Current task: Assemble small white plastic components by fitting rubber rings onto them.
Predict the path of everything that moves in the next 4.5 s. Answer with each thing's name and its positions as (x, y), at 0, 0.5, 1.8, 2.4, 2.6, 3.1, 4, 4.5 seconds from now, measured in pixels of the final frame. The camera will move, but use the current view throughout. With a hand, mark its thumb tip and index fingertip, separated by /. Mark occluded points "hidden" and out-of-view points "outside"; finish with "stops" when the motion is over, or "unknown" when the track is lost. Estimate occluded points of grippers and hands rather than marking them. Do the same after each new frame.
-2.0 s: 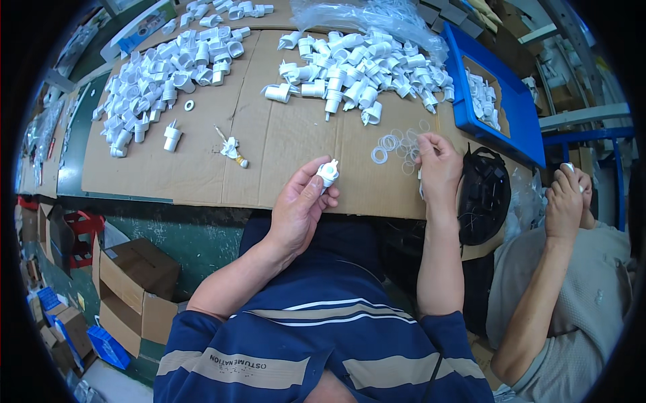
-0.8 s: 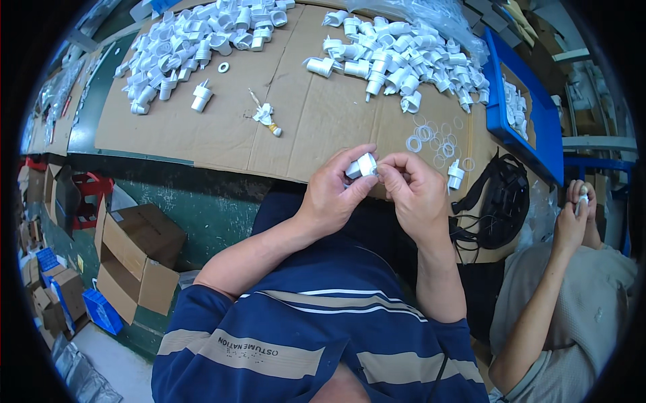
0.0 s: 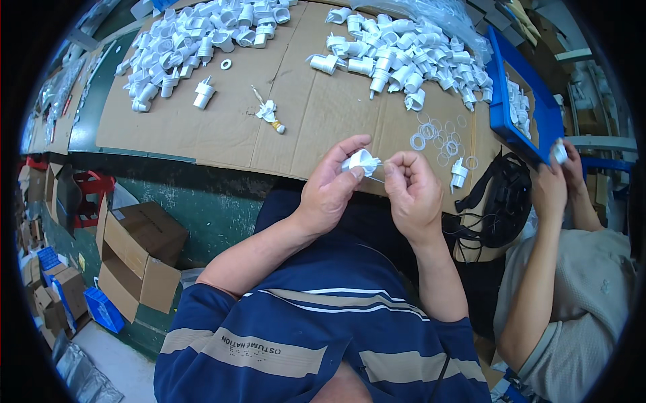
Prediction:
white plastic component: (361, 163) (366, 168) (364, 171) (364, 174) (361, 179) (369, 195) (378, 178) (503, 114)
thin translucent rubber ring: (376, 173) (379, 170) (375, 178) (371, 180) (364, 184) hidden hidden hidden
left hand: (359, 172)/(368, 144) (359, 171)/(379, 149) (355, 173)/(378, 158) (349, 170)/(377, 159) (349, 176)/(378, 156) (359, 215)/(383, 160) (380, 199)/(388, 164) (381, 168)/(385, 132)
right hand: (389, 169)/(389, 166) (394, 163)/(397, 158) (388, 168)/(383, 171) (383, 167)/(379, 169) (380, 168)/(374, 169) (384, 196)/(381, 187) (396, 181)/(391, 166) (502, 125)/(503, 119)

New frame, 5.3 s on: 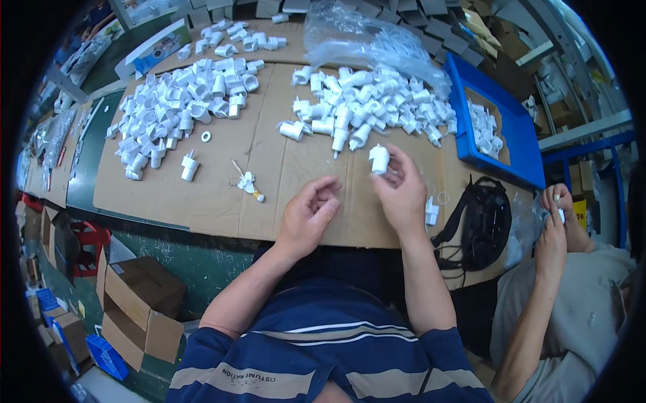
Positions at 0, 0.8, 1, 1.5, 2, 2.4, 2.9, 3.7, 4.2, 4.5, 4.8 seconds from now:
white plastic component: (380, 159) (326, 203) (327, 204) (328, 201) (333, 201) (345, 208) (343, 214) (343, 222) (345, 230) (343, 240) (338, 235)
thin translucent rubber ring: hidden hidden hidden (396, 184) (401, 184) (352, 216) (349, 217) (350, 218) (350, 219) (354, 224) (344, 236)
left hand: (336, 205)/(339, 184) (329, 200)/(331, 181) (332, 203)/(332, 182) (333, 205)/(332, 182) (338, 209)/(338, 184) (347, 225)/(351, 196) (345, 223)/(354, 203) (346, 229)/(354, 206) (339, 236)/(349, 204) (338, 245)/(353, 228) (334, 242)/(343, 229)
right hand: (370, 182)/(380, 154) (396, 195)/(395, 190) (397, 194)/(396, 193) (395, 192)/(395, 191) (406, 185)/(403, 181) (360, 216)/(356, 211) (353, 216)/(348, 212) (358, 217)/(353, 212) (358, 219)/(356, 213) (358, 224)/(354, 222) (354, 237)/(351, 233)

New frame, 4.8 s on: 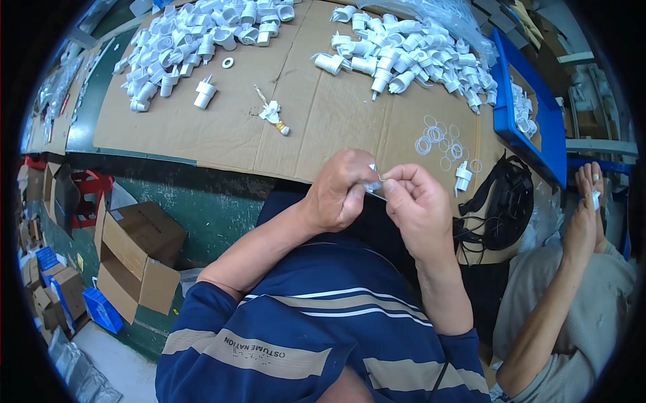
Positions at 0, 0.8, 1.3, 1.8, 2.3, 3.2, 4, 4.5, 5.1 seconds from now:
white plastic component: (371, 183) (371, 175) (374, 183) (374, 194) (379, 212) (380, 214) (384, 216) (377, 202) (374, 188)
thin translucent rubber ring: (378, 184) (379, 188) (382, 191) (391, 187) (392, 190) (389, 189) (388, 193) (392, 199) (381, 208)
left hand: (364, 191)/(378, 177) (359, 177)/(366, 157) (364, 182)/(374, 158) (366, 199)/(378, 171) (370, 215)/(386, 201) (377, 219)/(385, 203) (384, 227)/(386, 206) (377, 212)/(374, 191) (372, 195)/(365, 177)
right hand: (389, 187)/(386, 182) (392, 192)/(399, 168) (397, 191)/(395, 176) (406, 185)/(406, 177) (400, 188)/(402, 181) (393, 187)/(394, 182) (391, 189)/(390, 184) (395, 196)/(394, 191) (382, 210)/(387, 189)

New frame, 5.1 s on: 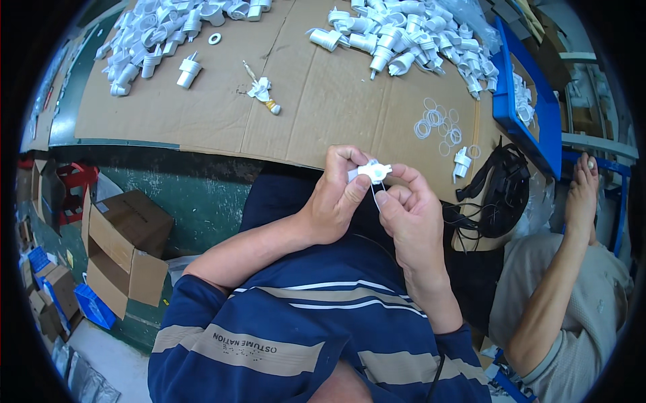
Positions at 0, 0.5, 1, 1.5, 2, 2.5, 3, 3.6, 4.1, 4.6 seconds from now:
white plastic component: (371, 172) (369, 173) (368, 176) (377, 185) (379, 211) (379, 198) (382, 199) (377, 174) (352, 136) (355, 138)
left hand: (370, 180)/(361, 160) (356, 162)/(365, 161) (355, 160)/(366, 165) (364, 173)/(372, 170) (383, 228)/(391, 197) (379, 214)/(384, 186) (375, 211)/(384, 189) (369, 188)/(379, 154) (348, 139)/(363, 129) (349, 134)/(368, 129)
right hand: (380, 195)/(384, 173) (391, 181)/(397, 158) (385, 178)/(388, 159) (387, 181)/(385, 164) (396, 198)/(391, 191) (394, 206)/(396, 189) (388, 212)/(391, 184) (400, 187)/(402, 169) (427, 137)/(428, 132) (441, 130)/(435, 132)

